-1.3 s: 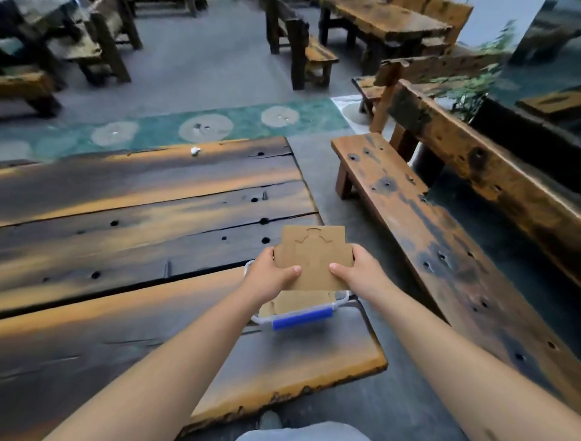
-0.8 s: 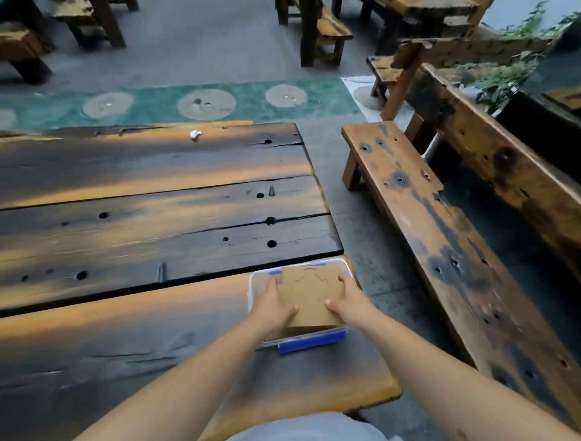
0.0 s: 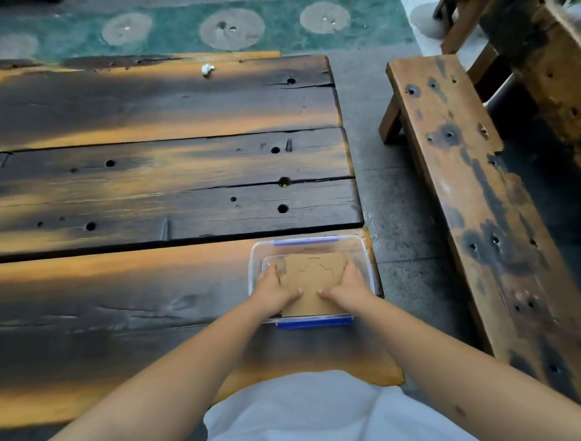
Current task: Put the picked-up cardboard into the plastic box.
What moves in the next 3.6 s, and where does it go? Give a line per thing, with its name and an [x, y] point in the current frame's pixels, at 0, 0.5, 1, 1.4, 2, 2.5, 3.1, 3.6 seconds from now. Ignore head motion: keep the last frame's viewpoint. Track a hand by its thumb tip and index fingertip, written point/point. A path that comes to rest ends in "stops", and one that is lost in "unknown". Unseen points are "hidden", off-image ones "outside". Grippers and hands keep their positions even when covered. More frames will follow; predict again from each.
left hand: [304, 289]/[280, 266] [304, 284]/[285, 263] [301, 286]/[292, 274] [303, 299]/[290, 284] [307, 253]/[296, 240] [310, 254]/[298, 252] [285, 236]/[277, 244] [286, 250]/[299, 266]
right hand: [315, 290]/[342, 261] [306, 282]/[332, 263] [310, 296]/[319, 281] [311, 293]/[322, 285] [307, 254]/[320, 244] [308, 251]/[316, 256] [334, 236]/[341, 247] [334, 246]/[325, 264]

